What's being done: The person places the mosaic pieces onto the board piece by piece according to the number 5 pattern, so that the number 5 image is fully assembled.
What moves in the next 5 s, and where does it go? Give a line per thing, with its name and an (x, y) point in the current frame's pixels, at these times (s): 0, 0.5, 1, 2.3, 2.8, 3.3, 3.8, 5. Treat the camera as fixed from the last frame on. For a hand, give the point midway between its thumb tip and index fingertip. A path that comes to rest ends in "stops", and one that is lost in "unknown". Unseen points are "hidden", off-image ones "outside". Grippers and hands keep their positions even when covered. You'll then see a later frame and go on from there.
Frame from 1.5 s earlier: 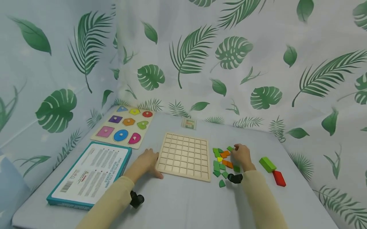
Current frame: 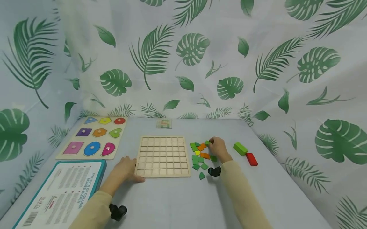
light green square tile: (208, 142) (197, 139) (189, 140) (176, 143) stops
right hand: (215, 142) (204, 138) (195, 140) (184, 142) (183, 142) (190, 138) (200, 141) (198, 142)

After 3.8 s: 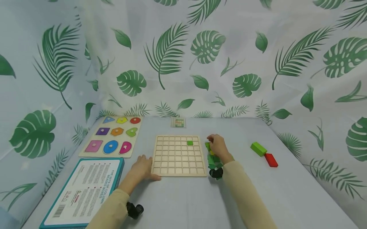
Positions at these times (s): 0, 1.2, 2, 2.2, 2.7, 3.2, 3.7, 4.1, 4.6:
light green square tile: (207, 144) (206, 143) (204, 141) (201, 139) (192, 140) (187, 141) (184, 142) stops
right hand: (215, 140) (213, 142) (211, 139) (208, 138) (198, 138) (192, 139) (190, 141) (189, 141) (199, 139)

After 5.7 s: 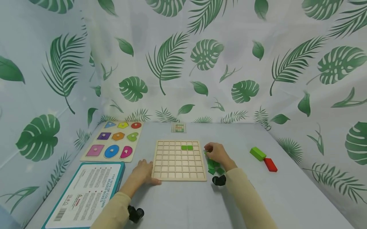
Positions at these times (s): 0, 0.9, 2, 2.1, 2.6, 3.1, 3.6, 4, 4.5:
light green square tile: (206, 153) (205, 152) (187, 146) (185, 146) (179, 146) stops
right hand: (211, 150) (212, 151) (194, 144) (192, 144) (186, 144) (185, 144) (189, 144) (198, 143) (214, 145)

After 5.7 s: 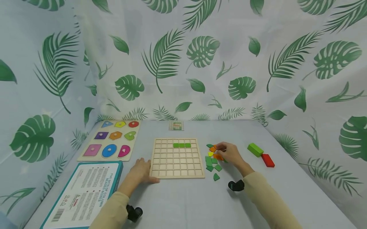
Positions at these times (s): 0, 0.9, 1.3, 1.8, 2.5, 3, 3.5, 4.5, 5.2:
dark green quarter-circle tile: (209, 146) (209, 145) (205, 145) (204, 145) (193, 141) (180, 142) (174, 143) (169, 145) (170, 146)
right hand: (222, 149) (215, 144) (211, 143) (210, 142) (200, 139) (187, 139) (180, 140) (176, 142) (183, 139)

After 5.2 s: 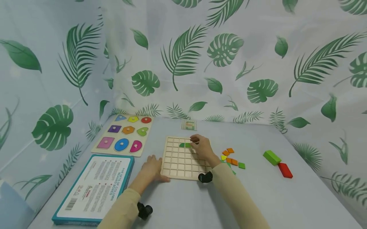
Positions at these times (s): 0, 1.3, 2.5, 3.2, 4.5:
orange square tile: (231, 150) hidden (232, 147) (206, 144) (182, 149)
right hand: (196, 140) (233, 145) (236, 147) (214, 142) (190, 147)

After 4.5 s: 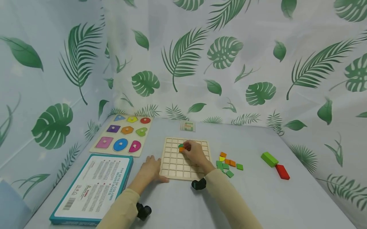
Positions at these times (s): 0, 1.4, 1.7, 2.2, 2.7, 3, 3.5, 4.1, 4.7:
orange square tile: (223, 155) (223, 155) (223, 155) (222, 154) (222, 154) (221, 154) (221, 153) (220, 150) (202, 148)
right hand: (189, 147) (199, 144) (206, 144) (219, 146) (229, 149) (230, 150) (227, 149) (227, 148) (208, 145)

